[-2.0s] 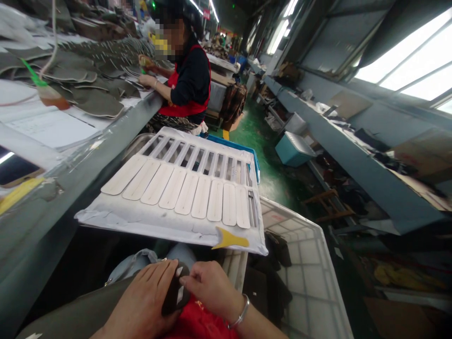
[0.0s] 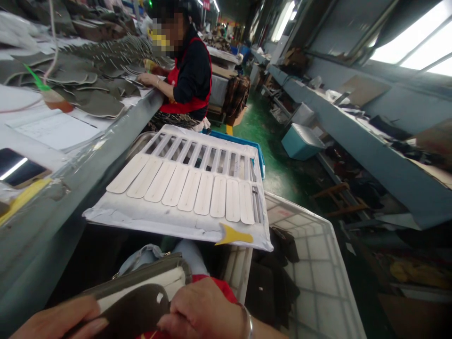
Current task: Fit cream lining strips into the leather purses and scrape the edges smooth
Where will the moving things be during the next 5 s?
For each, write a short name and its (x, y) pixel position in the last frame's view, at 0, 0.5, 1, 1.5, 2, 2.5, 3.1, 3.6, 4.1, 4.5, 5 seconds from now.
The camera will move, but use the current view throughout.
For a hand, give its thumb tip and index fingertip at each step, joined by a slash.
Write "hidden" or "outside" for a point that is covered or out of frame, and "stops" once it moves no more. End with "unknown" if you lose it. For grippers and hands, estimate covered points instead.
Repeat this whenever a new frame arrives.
olive leather purse: (124, 303) (134, 296) (105, 306) (102, 317) (103, 308) (100, 322) (102, 324) (101, 317) (109, 312) (86, 319) (63, 334)
right hand: (165, 314)/(181, 314) (183, 277)/(191, 286) (183, 276)/(192, 287) (183, 278)/(191, 285) (185, 276)/(195, 282) (184, 277)/(194, 285) (184, 280)/(194, 284) (185, 276)/(195, 276) (172, 272)/(176, 250) outside/(73, 293) outside/(76, 292)

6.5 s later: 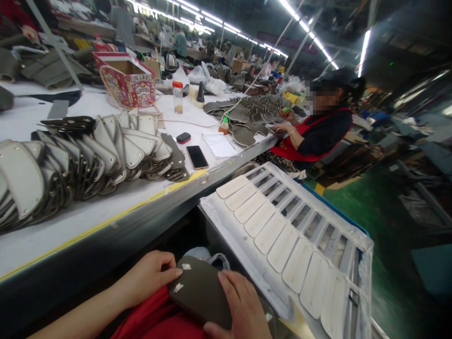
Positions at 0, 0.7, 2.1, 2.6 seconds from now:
olive leather purse: (215, 297) (208, 297) (204, 286) (216, 293)
left hand: (183, 269)/(171, 279) (180, 272)/(167, 274) (180, 268)/(170, 264) (186, 266)/(188, 260)
right hand: (208, 331)/(219, 276) (203, 319)/(213, 272) (188, 312)/(206, 260) (186, 321)/(202, 261)

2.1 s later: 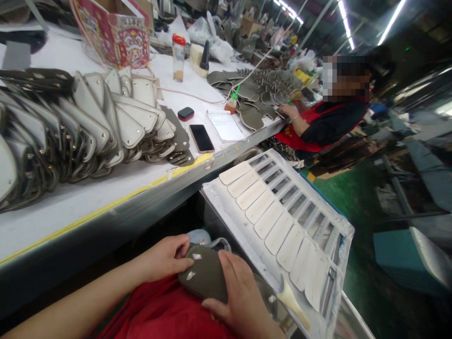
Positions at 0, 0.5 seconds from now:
olive leather purse: (219, 280) (230, 285)
left hand: (193, 262)/(182, 257) (200, 260)/(200, 252)

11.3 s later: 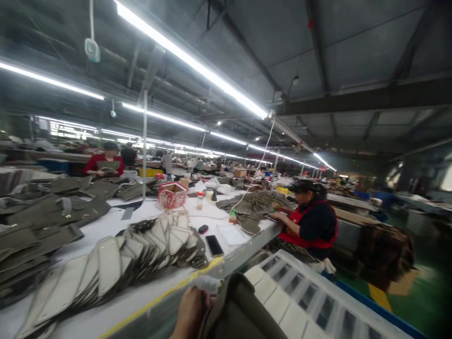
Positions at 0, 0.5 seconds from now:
olive leather purse: (237, 311) (247, 313)
left hand: (223, 288)/(225, 296) (186, 257)/(186, 248)

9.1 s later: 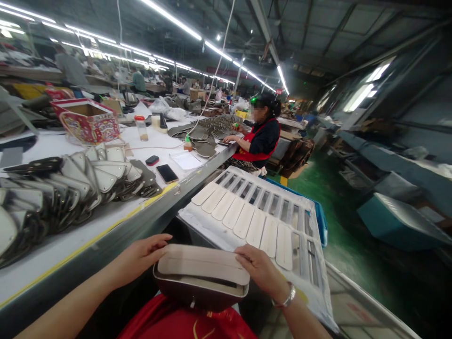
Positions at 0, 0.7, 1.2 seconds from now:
cream lining strip: (203, 264) (203, 273) (201, 272)
left hand: (166, 247)/(172, 237) (167, 256)/(171, 253) (172, 259)/(172, 257)
right hand: (237, 256)/(232, 257) (239, 270)/(229, 265) (236, 265)/(232, 271)

